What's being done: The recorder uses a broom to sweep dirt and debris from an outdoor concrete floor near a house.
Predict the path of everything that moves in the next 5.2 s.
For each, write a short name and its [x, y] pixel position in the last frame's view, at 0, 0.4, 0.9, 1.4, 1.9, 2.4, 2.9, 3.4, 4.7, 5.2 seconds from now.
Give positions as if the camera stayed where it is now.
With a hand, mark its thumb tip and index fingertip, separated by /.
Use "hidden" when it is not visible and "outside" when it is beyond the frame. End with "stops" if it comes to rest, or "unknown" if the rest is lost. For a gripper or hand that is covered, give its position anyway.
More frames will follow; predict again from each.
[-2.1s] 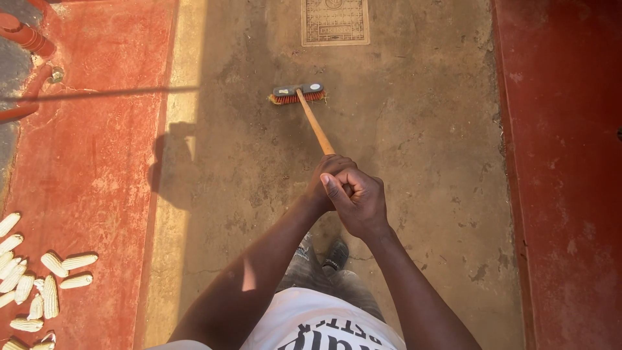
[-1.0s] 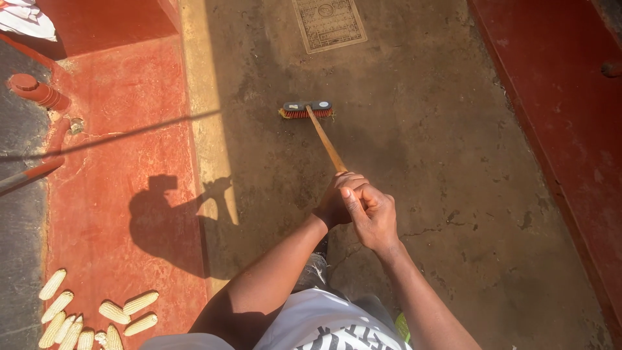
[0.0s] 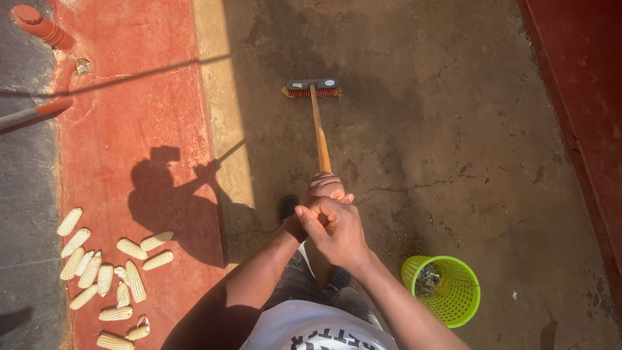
wooden-handled broom with red bristles: [319, 129] [296, 96] [300, 65] [321, 53] [323, 22] [316, 15] outside outside outside outside
left hand: [352, 199]/[328, 204] [327, 185]/[305, 178] [340, 148]/[313, 144] [351, 127]/[325, 125] [339, 107]/[318, 100] [330, 102]/[311, 98] [338, 99]/[319, 77] [330, 42]/[318, 39] [337, 7]/[311, 11] [335, 36]/[316, 39]
right hand: [301, 213]/[315, 223] [273, 184]/[287, 193] [285, 144]/[295, 155] [308, 126]/[316, 137] [300, 97]/[307, 105] [296, 89]/[305, 95] [268, 68]/[280, 77] [287, 30]/[298, 38] [289, 3]/[292, 13] [295, 29]/[300, 38]

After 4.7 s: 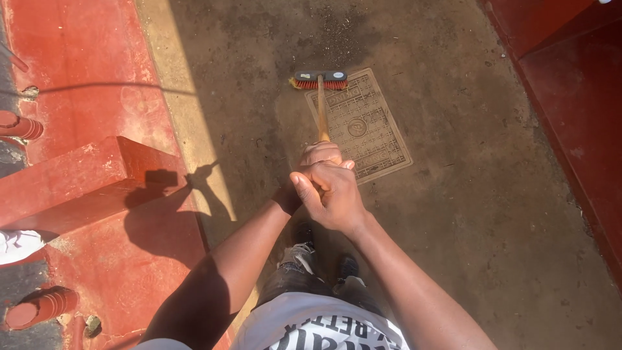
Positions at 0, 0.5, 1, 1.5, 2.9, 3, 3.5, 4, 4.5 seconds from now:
wooden-handled broom with red bristles: [322, 112] [315, 120] [317, 119] [315, 128] [309, 221] [312, 226] [309, 173] [293, 139] [289, 125]
left hand: [354, 166]/[326, 172] [354, 185]/[333, 189] [355, 188]/[348, 183] [361, 191]/[352, 185] [317, 230]/[314, 228] [313, 229]/[310, 227] [320, 199]/[316, 198] [318, 186]/[317, 191] [313, 175]/[312, 180]
right hand: [302, 182]/[306, 186] [310, 206]/[316, 209] [321, 193]/[330, 202] [336, 195]/[341, 206] outside outside [281, 295]/[302, 293] [288, 239]/[303, 246] [282, 207]/[294, 216]

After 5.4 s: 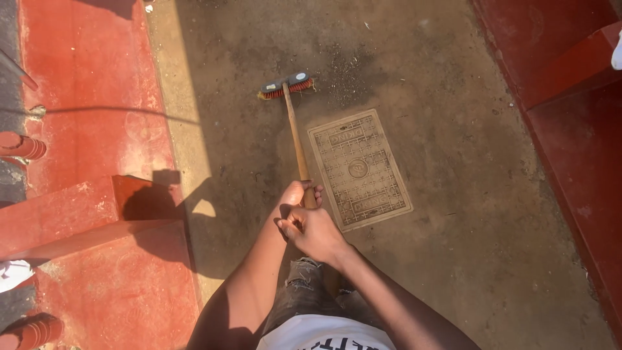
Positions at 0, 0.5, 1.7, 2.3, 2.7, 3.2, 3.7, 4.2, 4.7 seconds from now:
wooden-handled broom with red bristles: [294, 132] [297, 136] [400, 234] outside outside outside outside outside outside
left hand: [312, 179]/[314, 181] [312, 175]/[305, 182] [390, 259]/[381, 266] outside outside outside outside [475, 349]/outside outside
right hand: [281, 215]/[294, 222] [272, 240]/[285, 238] outside outside outside outside outside outside outside

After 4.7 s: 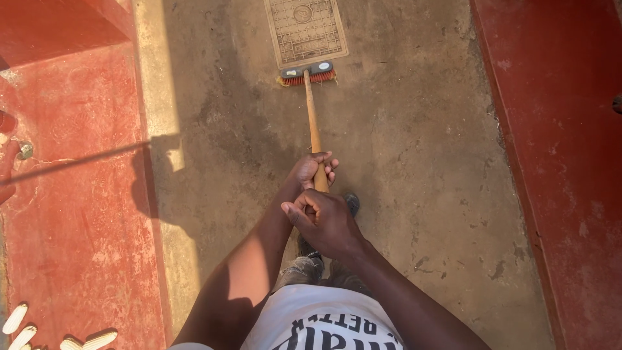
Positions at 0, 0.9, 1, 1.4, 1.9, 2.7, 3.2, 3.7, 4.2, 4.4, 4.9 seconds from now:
wooden-handled broom with red bristles: [313, 118] [308, 111] [308, 104] [310, 97] [305, 93] [313, 75] [310, 69] [301, 75] [298, 82] [296, 65] [298, 79]
left hand: [328, 152]/[326, 157] [323, 137]/[322, 138] [323, 137]/[322, 138] [326, 132]/[329, 139] [321, 134]/[321, 136] [327, 122]/[328, 123] [327, 118]/[330, 122] [311, 102]/[312, 106] [308, 110]/[309, 115] [312, 110]/[307, 115] [314, 121]/[310, 124]
right hand: [286, 210]/[300, 218] [285, 196]/[298, 203] [287, 186]/[297, 195] [282, 188]/[291, 193] [277, 169]/[287, 176] [292, 134]/[302, 145] [293, 129]/[302, 144] [270, 128]/[280, 141] [263, 136]/[275, 146] [271, 129]/[281, 139] [282, 138]/[289, 147]

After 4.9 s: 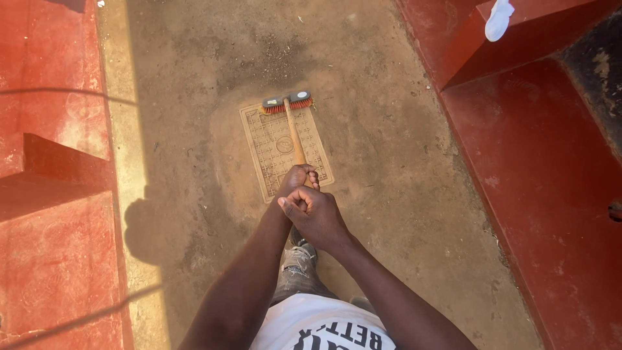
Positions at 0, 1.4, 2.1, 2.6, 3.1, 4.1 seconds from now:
wooden-handled broom with red bristles: [294, 132] [266, 144] [276, 150] [275, 132] [258, 99] [237, 92]
left hand: [313, 166]/[310, 170] [299, 182]/[301, 184] [289, 185]/[296, 175] [324, 199]/[308, 202] [303, 157]/[290, 160] [285, 139]/[272, 145]
right hand: [283, 201]/[290, 209] [270, 232]/[276, 228] [274, 220]/[285, 229] [277, 209]/[291, 220] [245, 156]/[256, 162] [225, 165]/[240, 163]

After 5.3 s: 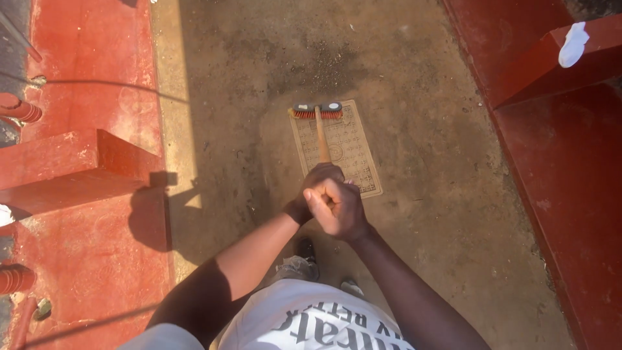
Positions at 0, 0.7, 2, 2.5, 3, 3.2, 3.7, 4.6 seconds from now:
wooden-handled broom with red bristles: [322, 136] [323, 162] [334, 247] [325, 199] [330, 192] [333, 191] [337, 206] [366, 204]
left hand: [347, 195]/[335, 192] [353, 235]/[336, 237] [349, 331]/[322, 336] [338, 272]/[320, 269] [349, 259]/[332, 255] [354, 252]/[338, 248] [357, 284]/[339, 281] [395, 270]/[376, 272]
right hand: [308, 190]/[319, 198] [306, 247]/[320, 256] outside [281, 294]/[294, 301] [297, 285]/[316, 298] [304, 282]/[321, 293] [302, 309]/[318, 320] [344, 300]/[360, 307]

